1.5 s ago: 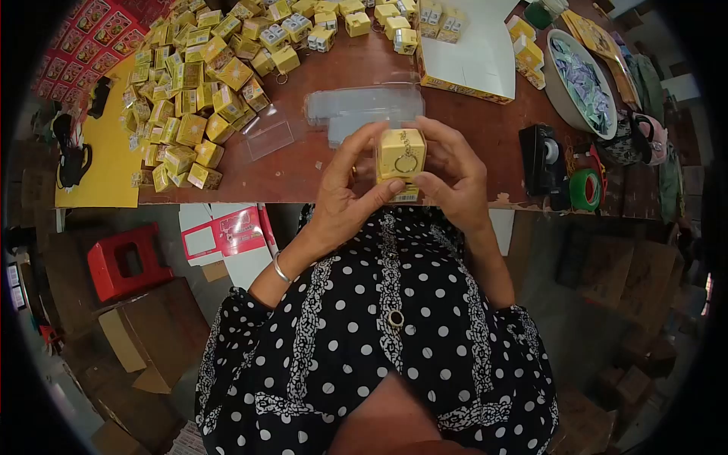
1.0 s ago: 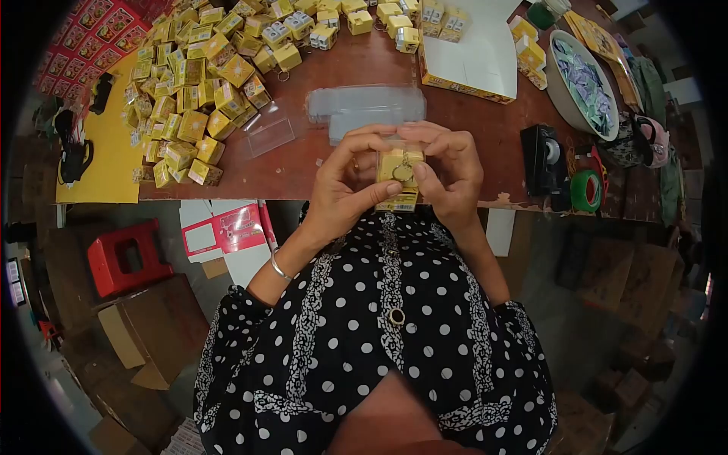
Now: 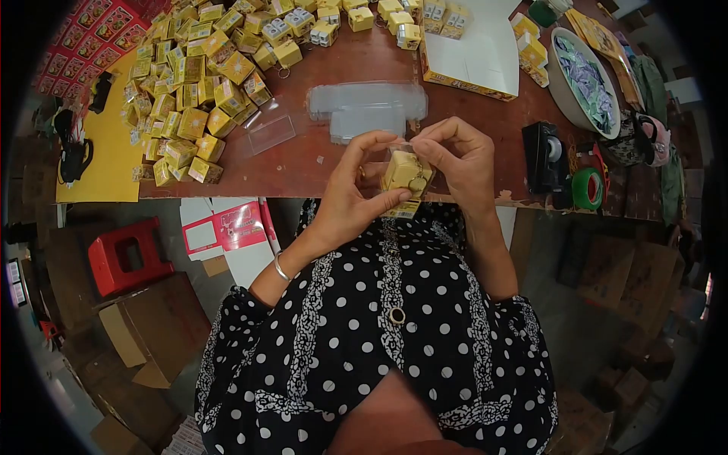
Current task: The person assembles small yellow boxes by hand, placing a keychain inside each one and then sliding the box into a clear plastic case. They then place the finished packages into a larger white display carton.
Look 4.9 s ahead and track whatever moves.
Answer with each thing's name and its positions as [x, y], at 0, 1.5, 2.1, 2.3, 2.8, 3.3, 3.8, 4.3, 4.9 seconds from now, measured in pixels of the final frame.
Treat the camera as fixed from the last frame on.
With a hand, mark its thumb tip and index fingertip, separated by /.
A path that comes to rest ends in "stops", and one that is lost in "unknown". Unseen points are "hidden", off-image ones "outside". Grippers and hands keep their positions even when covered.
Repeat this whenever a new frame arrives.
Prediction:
clear case packed with yellow box and keychain: [405, 180] [423, 182] [438, 192] [444, 193] [454, 168] [448, 162] [446, 180] [450, 173] [454, 194]
left hand: [407, 195]/[392, 137] [412, 182]/[418, 151] [431, 187]/[436, 158] [434, 189]/[439, 159] [442, 183]/[451, 161] [436, 188]/[455, 174] [439, 196]/[449, 170] [436, 188]/[422, 138] [437, 215]/[444, 175]
right hand: [416, 146]/[419, 141] [558, 174]/[552, 181] [559, 196]/[554, 196] [556, 194]/[552, 194] [532, 206]/[527, 194] [465, 178]/[459, 159] [461, 174]/[470, 152] [456, 192]/[477, 138] [564, 177]/[564, 175]

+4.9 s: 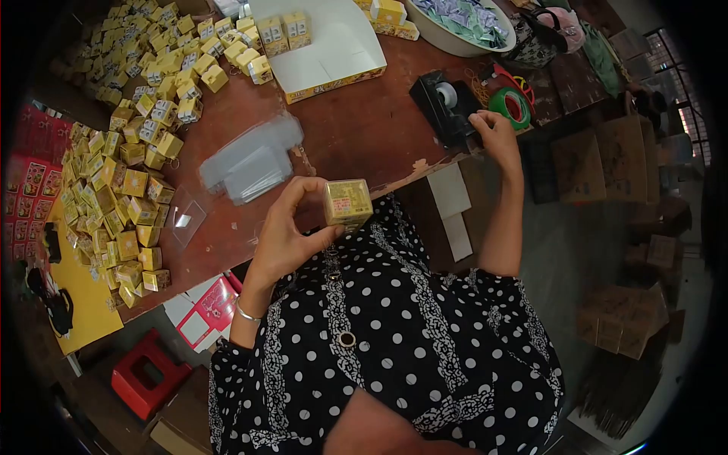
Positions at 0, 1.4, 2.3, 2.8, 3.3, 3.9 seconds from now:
clear case packed with yellow box and keychain: [347, 202] [339, 189] [330, 187] [333, 188] [349, 193] [337, 14]
left hand: [340, 230]/[328, 190] [337, 224]/[311, 179] [329, 215]/[304, 181] [332, 218]/[306, 182] [339, 228]/[352, 218] [291, 197]/[285, 172]
right hand: [472, 115]/[473, 113] [486, 130]/[486, 130] [354, 186]/[363, 159] [339, 212]/[328, 163] [345, 138]/[321, 155] [338, 21]/[343, 1]

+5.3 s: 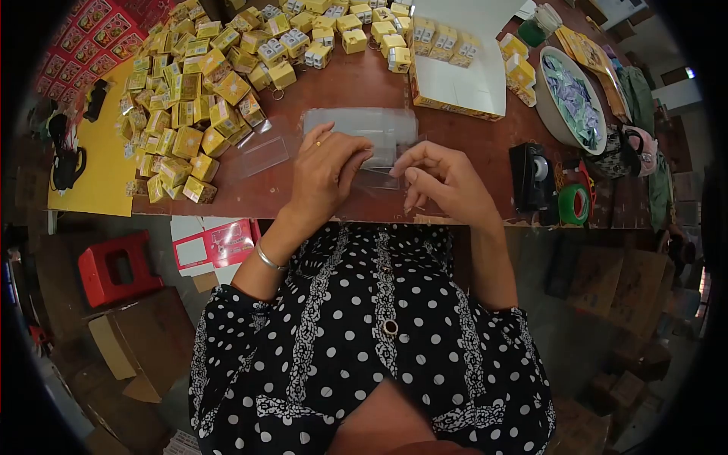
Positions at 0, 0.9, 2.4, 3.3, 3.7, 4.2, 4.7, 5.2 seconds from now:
clear plastic case: [379, 176] [363, 187] [330, 170] [368, 188] [379, 183] [388, 182] [393, 186] [397, 179]
small yellow printed box: hidden hidden [382, 85] [433, 162] [442, 153] [422, 155] [409, 158] [399, 172]
left hand: [363, 151]/[363, 144] [347, 178]/[352, 159] [324, 177]/[312, 141] [366, 190]/[356, 151] [371, 192]/[360, 150] [388, 202]/[381, 155] [389, 200]/[383, 154] [391, 194]/[392, 152]
right hand: [408, 176]/[395, 158] [418, 89]/[409, 87] [400, 97]/[401, 67] [461, 168]/[460, 146] [447, 175]/[439, 143] [431, 174]/[437, 140] [419, 176]/[426, 149] [415, 176]/[419, 140]

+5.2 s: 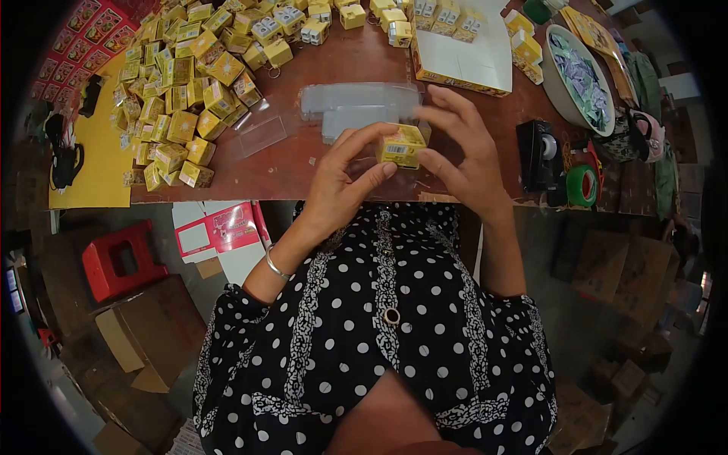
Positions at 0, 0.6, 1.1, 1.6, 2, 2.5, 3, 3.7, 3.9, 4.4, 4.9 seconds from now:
clear plastic case: [399, 154] [407, 159] [404, 160] [406, 161] [406, 165] [381, 153] [377, 149] [341, 156] [327, 145] [352, 158] [387, 193]
small yellow printed box: [402, 147] [407, 157] [406, 157] [406, 160] [406, 164] [380, 152] [359, 150] [323, 161] [321, 152] [351, 169] [384, 205]
yellow cube keychain with grey buttons: [399, 34] [399, 34] [399, 34] [399, 34] [399, 34] [399, 34] [399, 34] [395, 39] [383, 39] [413, 106] [435, 162]
left hand: [393, 170]/[394, 126] [400, 171]/[396, 137] [400, 174]/[391, 128] [402, 176]/[396, 130] [400, 176]/[402, 142] [379, 168]/[370, 149] [361, 177]/[362, 119] [335, 180]/[333, 141] [323, 168]/[315, 127] [321, 173]/[343, 127] [355, 199]/[389, 154]
right hand: [419, 150]/[423, 112] [423, 154]/[425, 142] [411, 152]/[417, 145] [414, 144]/[419, 144] [414, 150]/[418, 150] [399, 163]/[393, 150] [395, 169]/[392, 125] [407, 32]/[397, 24] [398, 47]/[385, 25] [438, 119]/[431, 84] [446, 179]/[447, 130]

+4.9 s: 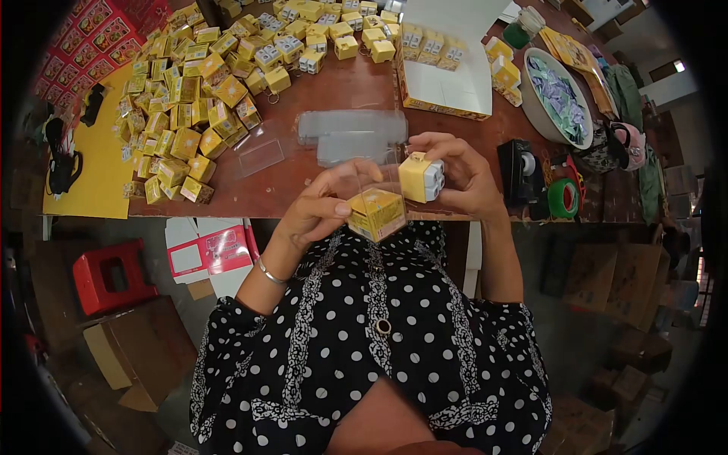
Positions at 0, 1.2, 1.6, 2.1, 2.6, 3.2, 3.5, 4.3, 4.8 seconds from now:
clear plastic case: [379, 204] [367, 174] [387, 195] [395, 208] [392, 209] [392, 211] [387, 183] [385, 233] [386, 241]
small yellow printed box: [377, 214] [365, 182] [381, 207] [386, 220] [383, 221] [381, 225] [384, 209] [383, 248] [384, 254]
yellow cube keychain with grey buttons: [421, 177] [454, 164] [435, 153] [440, 169] [420, 168] [404, 185] [387, 179] [385, 224] [386, 233]
left hand: [351, 208]/[380, 171] [361, 190]/[361, 159] [375, 211]/[378, 182] [381, 224]/[386, 196] [378, 225]/[386, 194] [373, 228]/[389, 192] [381, 207]/[377, 145] [378, 216]/[382, 206] [387, 232]/[390, 219]
right hand: [431, 192]/[430, 149] [464, 174]/[450, 140] [452, 166]/[424, 141] [449, 175]/[425, 154] [439, 176]/[408, 154] [428, 187]/[400, 161] [437, 164]/[434, 107] [392, 229]/[401, 209] [400, 229]/[401, 217]

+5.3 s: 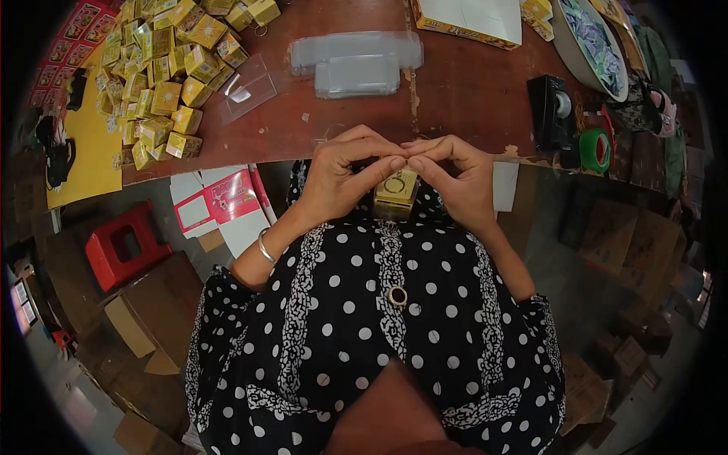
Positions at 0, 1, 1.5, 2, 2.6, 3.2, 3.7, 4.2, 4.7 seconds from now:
clear plastic case: [396, 188] [412, 157] [421, 155] [435, 161] [452, 123] [444, 114] [439, 126] [461, 134] [452, 156]
small yellow printed box: [394, 206] [408, 182] [418, 179] [430, 186] [450, 144] [436, 137] [437, 153] [483, 135] [454, 152]
yellow cube keychain with grey buttons: [396, 182] [411, 150] [421, 147] [435, 152] [451, 117] [444, 110] [438, 117] [448, 134] [443, 176]
left hand: [397, 164]/[402, 154] [398, 158]/[410, 135] [410, 154]/[411, 130] [423, 158]/[423, 134] [439, 143]/[441, 124] [433, 137]/[443, 124] [436, 144]/[437, 120] [437, 151]/[431, 100] [439, 180]/[443, 133]
right hand: [412, 161]/[414, 160] [601, 149]/[598, 142] [569, 135]/[564, 137] [564, 153]/[561, 151] [550, 156]/[549, 149] [457, 133]/[469, 118] [453, 133]/[453, 119] [472, 150]/[502, 91] [590, 142]/[589, 142]

